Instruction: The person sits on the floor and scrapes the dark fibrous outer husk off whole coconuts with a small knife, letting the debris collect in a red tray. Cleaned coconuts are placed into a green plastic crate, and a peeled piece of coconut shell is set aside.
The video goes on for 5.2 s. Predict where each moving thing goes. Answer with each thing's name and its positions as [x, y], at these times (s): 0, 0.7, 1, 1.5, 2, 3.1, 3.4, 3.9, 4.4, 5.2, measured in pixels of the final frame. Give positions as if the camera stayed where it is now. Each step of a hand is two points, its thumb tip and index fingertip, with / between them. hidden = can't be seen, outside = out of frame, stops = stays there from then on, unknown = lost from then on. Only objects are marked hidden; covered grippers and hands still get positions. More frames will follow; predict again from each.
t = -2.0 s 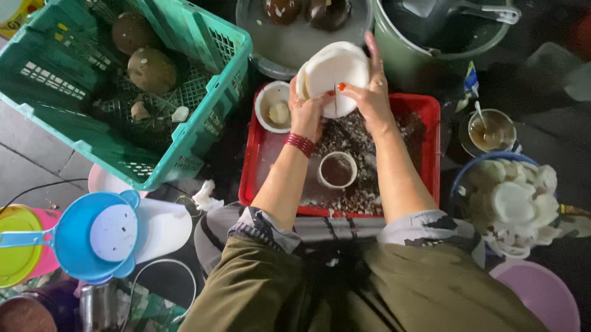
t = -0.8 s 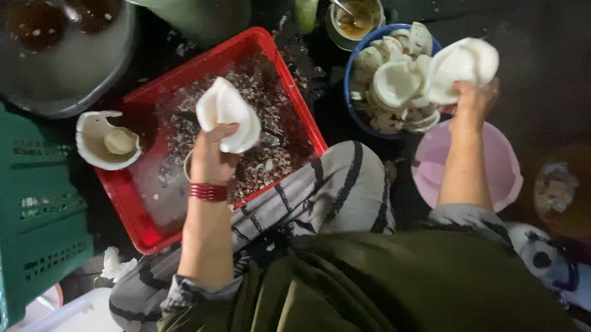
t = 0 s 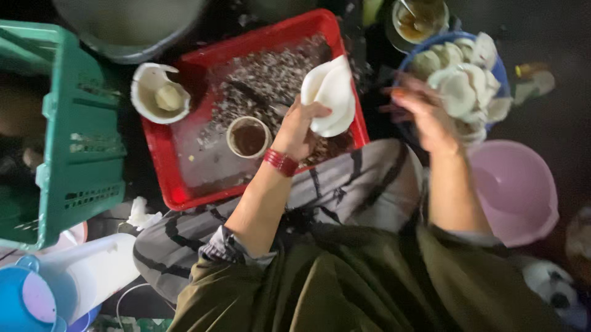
pointed white coconut flesh piece: [329, 96] [479, 201] [470, 187] hidden hidden hidden hidden hidden [480, 179] [480, 179]
broken hollow coconut with brown skin and white interior: [161, 93] [161, 93] [161, 93] [161, 93] [161, 93] [161, 93] [161, 93] [161, 93] [161, 93] [150, 84]
whole glossy brown coconut: outside outside outside outside outside outside outside outside [220, 94] [254, 116]
small dark knife with wrapped handle: [254, 99] [254, 99] [254, 99] [254, 99] [234, 83] [236, 64] [241, 69] [249, 75] [294, 80] [286, 67]
left hand: [326, 108]/[325, 87] [255, 127]/[248, 107] [193, 127]/[185, 114] [171, 131]/[156, 122] [154, 86]/[137, 68] outside outside outside [212, 117]/[171, 71] [174, 108]/[157, 85]
right hand: [399, 95]/[394, 77] [456, 207]/[463, 205] [473, 188]/[478, 187] [298, 88]/[292, 85] [288, 94]/[275, 82] [283, 79]/[265, 78] [281, 83]/[265, 79] [282, 89]/[271, 81] [301, 86]/[291, 74] [312, 125]/[311, 86]

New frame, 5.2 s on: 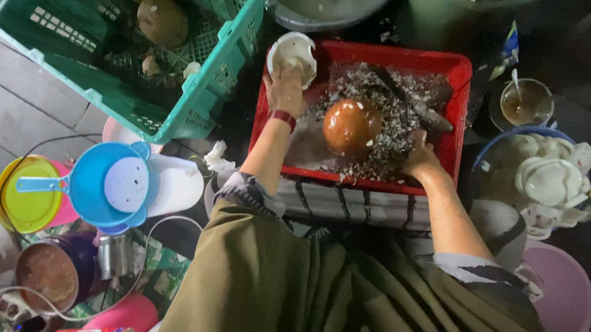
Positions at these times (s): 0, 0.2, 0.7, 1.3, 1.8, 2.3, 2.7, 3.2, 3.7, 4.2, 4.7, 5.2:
broken hollow coconut with brown skin and white interior: [292, 60] [292, 60] [313, 60] [363, 87] [362, 113] [360, 121] [363, 119] [358, 126] [359, 126] [360, 125] [357, 125] [355, 120]
small pale yellow coconut sprout ball: [295, 66] [295, 66] [288, 82] [280, 102] stops
small dark knife with wrapped handle: [411, 100] [411, 100] [408, 98] [419, 85] [404, 91] [398, 106] [421, 113] [421, 113] [411, 94] [419, 125] [376, 127] [352, 139]
left hand: [300, 89]/[300, 64] [307, 83]/[308, 76] [278, 64]/[297, 51] [314, 98]/[331, 89] [357, 139]/[328, 93] [363, 156]/[335, 96] [367, 156]/[341, 99] [377, 155]/[351, 99] [365, 159]/[353, 97] [366, 160]/[349, 95] [360, 160]/[349, 96] [357, 158]/[350, 95]
right hand: [406, 160]/[420, 126] [414, 148]/[422, 119] [412, 124]/[417, 117] [412, 98]/[408, 71] [407, 117]/[394, 95] [403, 123]/[394, 108] [396, 118]/[390, 93] [391, 123]/[386, 107] [418, 124]/[424, 111] [422, 129]/[425, 121] [386, 144]/[384, 118] [355, 150]/[380, 105]

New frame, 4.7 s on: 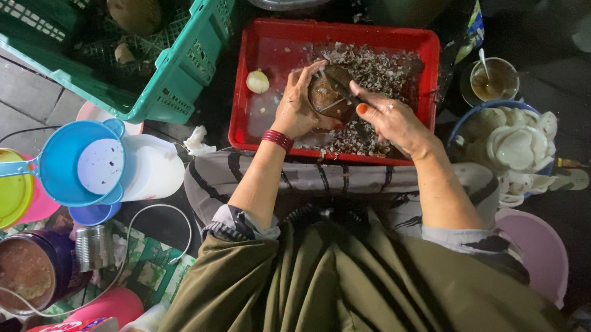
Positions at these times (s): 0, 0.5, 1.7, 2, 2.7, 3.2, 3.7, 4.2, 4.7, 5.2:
broken hollow coconut with brown skin and white interior: [331, 94] [329, 89] [330, 96] [327, 91] [325, 92] [323, 90] [330, 93] [328, 93] [326, 96] [313, 86]
small dark knife with wrapped handle: [349, 90] [327, 102] [359, 70] [366, 63] hidden hidden hidden hidden [348, 66] [334, 66]
left hand: [337, 128]/[321, 63] [334, 126]/[322, 62] [339, 132]/[310, 67] [334, 126]/[315, 58] [337, 128]/[314, 65] [340, 120]/[322, 59] [335, 128]/[320, 66] [337, 125]/[320, 65] [316, 133]/[327, 66] [324, 112]/[307, 54]
right hand: [360, 109]/[357, 85] [331, 117]/[352, 71] [355, 121]/[365, 95] [371, 98]/[371, 69] [339, 92]/[338, 88] [331, 97]/[337, 74] [340, 82]/[345, 75] [335, 84]/[336, 84] [354, 74]/[348, 72] [336, 94]/[337, 84]

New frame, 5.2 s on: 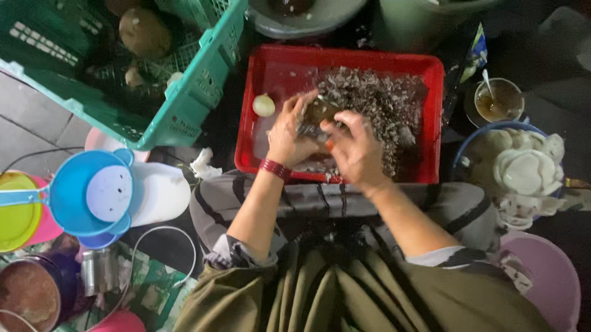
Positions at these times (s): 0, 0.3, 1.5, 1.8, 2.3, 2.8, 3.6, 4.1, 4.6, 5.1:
small dark knife with wrapped handle: [342, 102] [333, 104] [315, 125] [326, 114] [347, 95] [330, 104] [307, 116] [336, 85] [318, 100] [333, 96]
left hand: [331, 145]/[315, 89] [324, 150]/[317, 95] [336, 139]/[317, 97] [335, 136]/[290, 94] [335, 154]/[313, 100] [336, 150]/[304, 101] [337, 131]/[308, 86] [328, 148]/[319, 85] [340, 124]/[322, 86] [338, 147]/[320, 95]
right hand: [343, 128]/[344, 118] [336, 121]/[331, 108] [330, 131]/[327, 120] [327, 123]/[328, 106] [335, 113]/[342, 94] [326, 110]/[326, 94] [330, 122]/[330, 113] [341, 103]/[336, 104] [333, 114]/[332, 101] [342, 106]/[340, 97]

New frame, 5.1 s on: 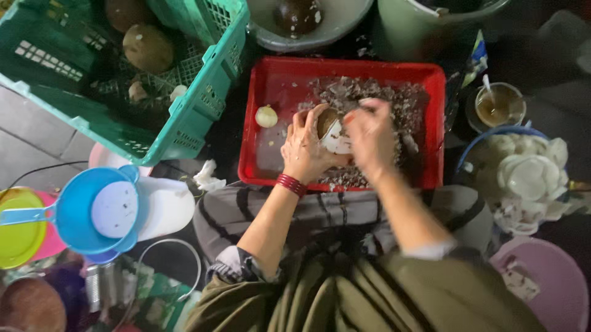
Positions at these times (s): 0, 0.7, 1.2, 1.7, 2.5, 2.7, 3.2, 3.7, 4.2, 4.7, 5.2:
small dark knife with wrapped handle: [335, 109] [353, 103] [351, 104] [347, 105] [340, 108] [321, 111] [348, 101] [319, 115] [350, 106] [348, 103] [346, 100]
left hand: [340, 159]/[321, 108] [341, 165]/[325, 110] [345, 146]/[319, 105] [345, 148]/[317, 101] [343, 155]/[312, 112] [341, 135]/[315, 110] [345, 155]/[317, 110] [340, 136]/[316, 111] [343, 146]/[310, 108] [346, 143]/[320, 108] [351, 147]/[326, 111]
right hand: [343, 119]/[341, 110] [359, 113]/[350, 109] [356, 118]/[348, 112] [357, 123]/[351, 122] [346, 118]/[339, 114] [341, 126]/[338, 114] [342, 119]/[337, 111] [340, 123]/[338, 112] [348, 120]/[350, 109] [341, 122]/[341, 115] [343, 110]/[343, 105]

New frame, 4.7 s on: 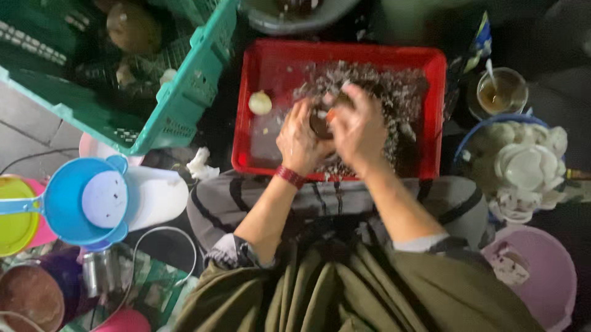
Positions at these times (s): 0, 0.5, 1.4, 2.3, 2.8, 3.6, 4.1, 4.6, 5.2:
small dark knife with wrapped handle: [344, 92] [342, 88] [345, 85] [346, 80] [360, 91] [358, 92] [356, 97] hidden hidden
green plastic crate: [109, 53] [109, 53] [109, 53] [109, 53] [109, 53] [109, 53] [109, 53] [104, 58] [73, 34]
left hand: [342, 134]/[315, 97] [346, 139]/[321, 100] [347, 129]/[321, 97] [347, 124]/[313, 94] [329, 158]/[322, 104] [346, 135]/[320, 92] [331, 114]/[314, 88] [203, 57]/[192, 18] [143, 18]/outside
right hand: [336, 112]/[337, 105] [339, 99]/[339, 94] [343, 100]/[350, 90] [351, 94]/[347, 92] [365, 101]/[354, 100] [363, 104]/[358, 100] [363, 111]/[358, 107] [345, 120]/[354, 88] [349, 126]/[366, 107]

